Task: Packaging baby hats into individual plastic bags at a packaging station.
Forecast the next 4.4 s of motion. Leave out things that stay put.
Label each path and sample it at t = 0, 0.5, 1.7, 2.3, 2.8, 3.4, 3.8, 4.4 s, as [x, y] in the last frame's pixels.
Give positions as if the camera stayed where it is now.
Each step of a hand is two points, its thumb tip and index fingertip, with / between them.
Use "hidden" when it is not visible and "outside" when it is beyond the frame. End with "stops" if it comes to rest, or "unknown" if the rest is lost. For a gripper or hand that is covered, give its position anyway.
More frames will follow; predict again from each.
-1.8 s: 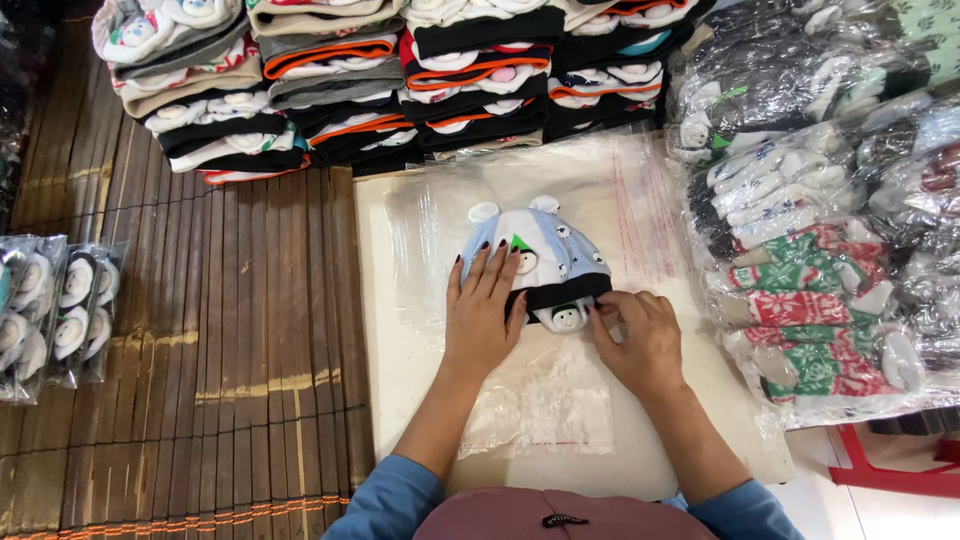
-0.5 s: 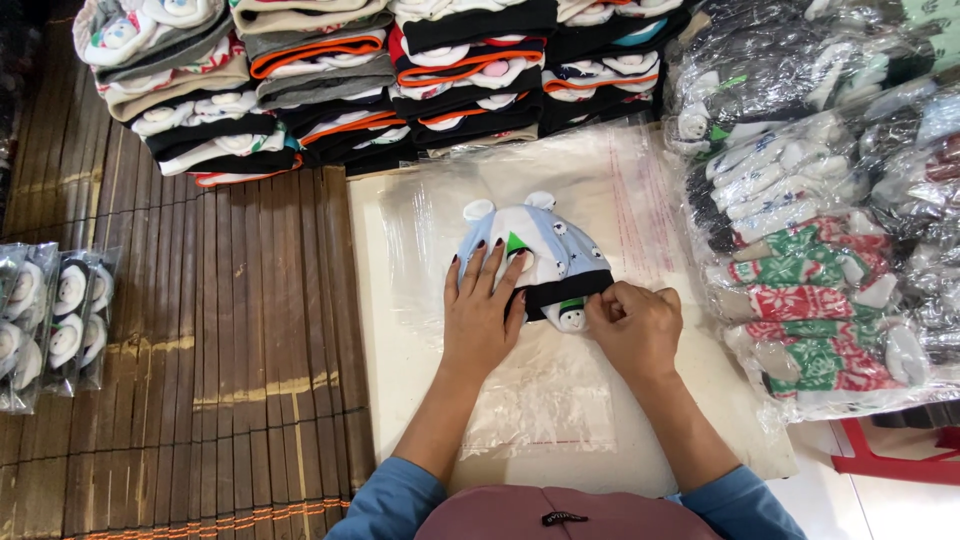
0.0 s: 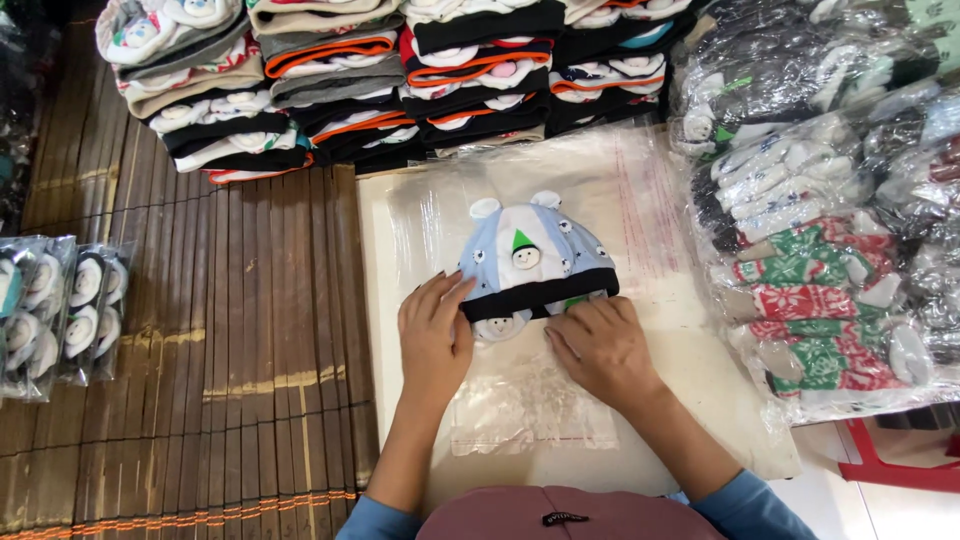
left hand: [458, 311]/[475, 276] [456, 330]/[468, 298] [458, 322]/[456, 318] [473, 327]/[481, 300] stops
right hand: [546, 325]/[551, 324] [532, 310]/[530, 321] [534, 322]/[537, 331] [553, 317]/[561, 309] [546, 309]/[554, 306] [623, 285]/[617, 269] [605, 292]/[607, 272] [602, 290]/[602, 270]

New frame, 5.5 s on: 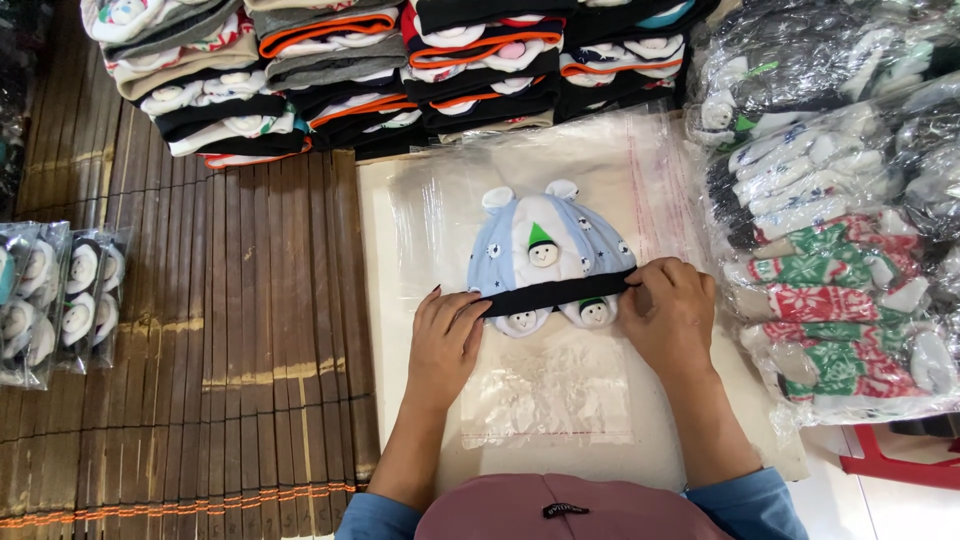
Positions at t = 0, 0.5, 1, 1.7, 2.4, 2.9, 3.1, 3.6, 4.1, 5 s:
left hand: [481, 315]/[492, 300] [484, 320]/[472, 283] [484, 314]/[468, 273] [471, 308]/[471, 283] [472, 313]/[477, 288] [472, 315]/[478, 289] [469, 316]/[474, 289] [467, 316]/[473, 288] [476, 325]/[479, 295] [528, 281]/[526, 239]
right hand: [632, 290]/[630, 284] [633, 287]/[629, 281] [634, 288]/[632, 282] [624, 296]/[630, 287] [615, 295]/[615, 297] [550, 311]/[542, 315] [552, 308]/[549, 316] [545, 311]/[548, 322] [565, 310]/[567, 298] [540, 272]/[540, 229]

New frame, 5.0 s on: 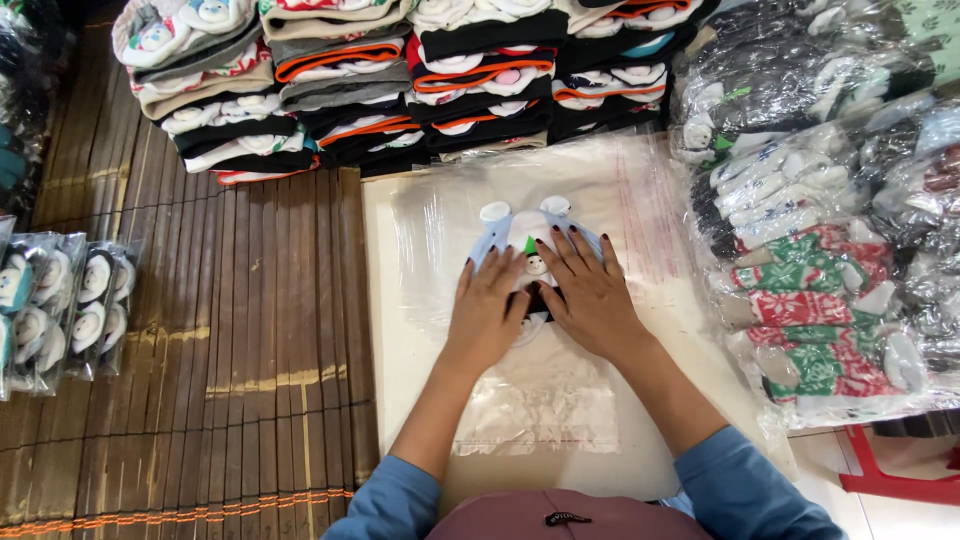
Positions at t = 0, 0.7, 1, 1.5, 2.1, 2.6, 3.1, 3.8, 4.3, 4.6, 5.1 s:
light blue baby hat with white booties tucked in: [537, 270] [540, 277] [534, 280] [521, 280] [576, 276] [605, 262] [614, 339] [607, 353] [565, 348] [532, 317] [554, 320]
clear plastic bag: [535, 390] [535, 390] [535, 390] [535, 390] [554, 408] [515, 335] [514, 296] [513, 301] [511, 299] [512, 291] [533, 279]
left hand: [527, 294]/[526, 254] [507, 298]/[471, 292] [507, 302]/[477, 257] [535, 319]/[505, 255] [543, 470]/[541, 419] [522, 375]/[519, 346] [503, 337]/[487, 272] [490, 334]/[498, 286] [522, 340]/[529, 303] [550, 359]/[555, 316] [549, 378]/[530, 319]
right hand: [539, 285]/[538, 244] [554, 288]/[618, 273] [554, 293]/[601, 264] [534, 359]/[527, 294] [602, 305]/[605, 286] [634, 303]/[638, 281] [693, 397]/[681, 356] [662, 381]/[651, 358] [602, 387]/[594, 355] [575, 380]/[574, 344] [595, 356]/[600, 371]

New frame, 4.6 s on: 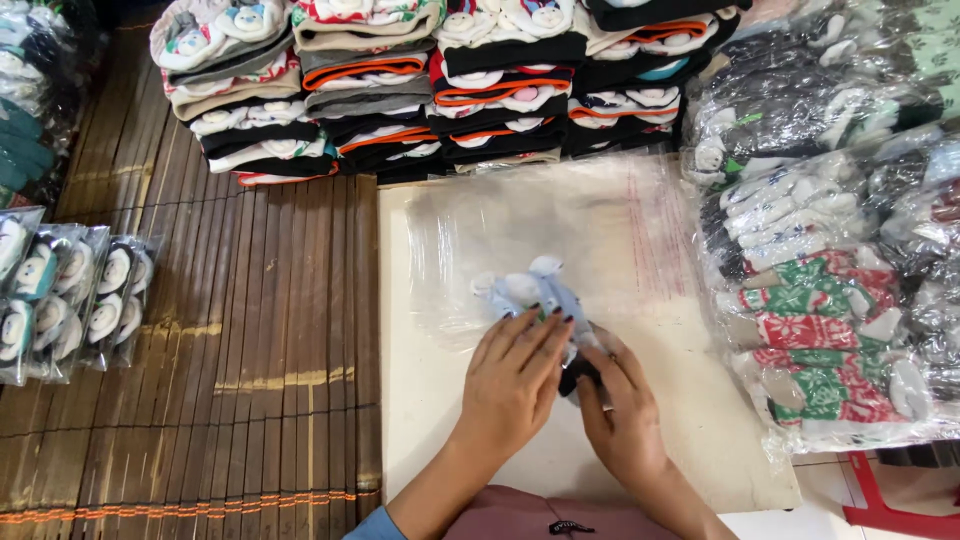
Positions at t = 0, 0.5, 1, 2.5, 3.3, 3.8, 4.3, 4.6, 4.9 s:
light blue baby hat with white booties tucked in: [545, 318] [564, 325] [560, 310] [529, 284] [519, 273] [549, 267] [553, 264] [555, 271] [555, 289]
clear plastic bag: [525, 293] [545, 283] [551, 292] [534, 292] [530, 290] [549, 287] [553, 287] [557, 301] [553, 316]
left hand: [560, 361]/[567, 319] [558, 380]/[542, 321] [547, 386]/[522, 329] [526, 386]/[525, 359] [532, 380]/[504, 333] [459, 361]/[480, 346] [496, 334]/[501, 339] [480, 352]/[481, 356] [471, 360]/[465, 363]
right hand: [583, 384]/[584, 349] [602, 363]/[608, 378] [586, 356]/[586, 321] [518, 359]/[504, 308] [514, 325]/[493, 288] [541, 404]/[525, 348] [630, 330]/[631, 301] [638, 342]/[643, 301] [640, 369]/[638, 328]

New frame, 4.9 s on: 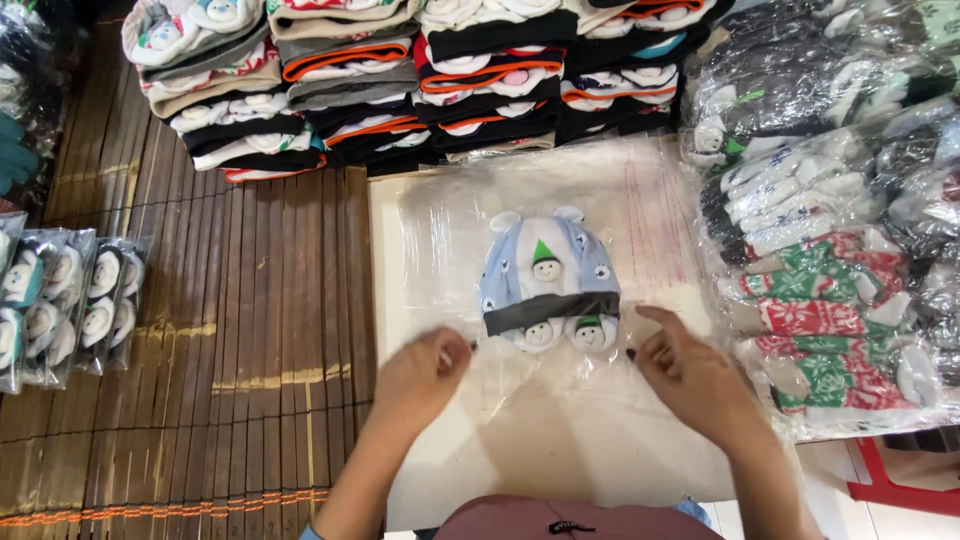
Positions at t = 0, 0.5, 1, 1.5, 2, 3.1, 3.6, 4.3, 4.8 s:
left hand: [468, 355]/[462, 358] [547, 271]/[539, 223] [540, 283]/[523, 234] [547, 280]/[535, 235] [546, 285]/[529, 239] [477, 373]/[482, 374] [490, 325]/[506, 291] [607, 309]/[614, 264] [470, 343]/[471, 325]
right hand: [641, 358]/[638, 316] [562, 270]/[570, 225] [552, 279]/[564, 232] [556, 280]/[563, 231] [557, 281]/[558, 236] [649, 365]/[646, 330] [645, 380]/[639, 344] [645, 389]/[643, 351] [653, 370]/[643, 361]

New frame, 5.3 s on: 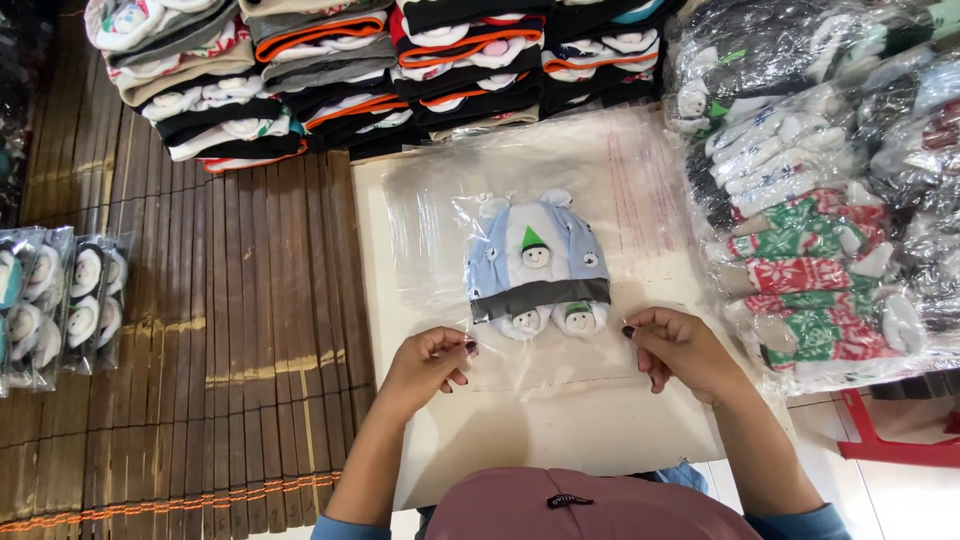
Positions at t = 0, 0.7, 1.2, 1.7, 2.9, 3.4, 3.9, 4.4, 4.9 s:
light blue baby hat with white booties tucked in: [537, 266] [533, 245] [535, 249] [536, 246] [527, 269] [528, 268] [530, 266] [532, 265] [534, 276]
clear plastic bag: [540, 293] [537, 264] [538, 269] [539, 255] [527, 273] [528, 272] [530, 271] [528, 275] [531, 281]
left hand: [466, 353]/[469, 345] [461, 327]/[465, 317] [445, 302]/[451, 304] [465, 326]/[463, 315] [520, 287]/[503, 238] [523, 286]/[505, 240] [524, 284]/[507, 239] [445, 321]/[452, 343] [460, 313]/[459, 305]
right hand: [636, 336]/[629, 330] [636, 310]/[630, 298] [638, 293]/[638, 288] [637, 295]/[644, 287] [529, 278]/[534, 227] [531, 278]/[536, 228] [532, 277]/[537, 228] [522, 365]/[507, 298] [516, 344]/[507, 309]

